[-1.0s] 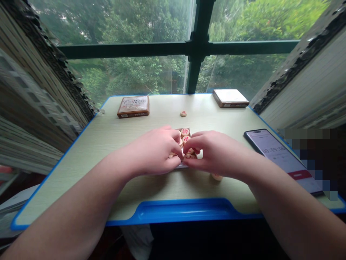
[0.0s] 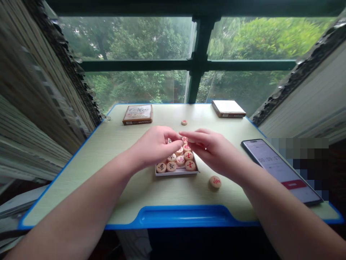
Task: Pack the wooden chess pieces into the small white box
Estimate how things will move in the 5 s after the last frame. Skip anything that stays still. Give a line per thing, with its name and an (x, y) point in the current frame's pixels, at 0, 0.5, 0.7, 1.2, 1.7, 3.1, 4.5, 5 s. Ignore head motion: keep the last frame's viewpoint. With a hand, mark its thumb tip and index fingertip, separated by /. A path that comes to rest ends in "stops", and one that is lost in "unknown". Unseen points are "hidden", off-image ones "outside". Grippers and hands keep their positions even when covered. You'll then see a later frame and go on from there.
round wooden chess piece with red character: (183, 138) (187, 140) (185, 140) (187, 141) (185, 151) (180, 159) (183, 165) (182, 165)
left hand: (184, 144)/(183, 149) (187, 141)/(185, 141) (187, 143)/(183, 140) (188, 146)/(189, 140) (182, 149)/(182, 146) (171, 135)/(173, 136) (175, 135)/(175, 138) (174, 135)/(175, 138)
right hand: (190, 144)/(178, 138) (184, 147)/(179, 131) (186, 143)/(184, 140) (187, 148)/(185, 137) (184, 156)/(183, 152) (181, 159)/(181, 159) (187, 173)/(182, 171) (184, 170)/(178, 169)

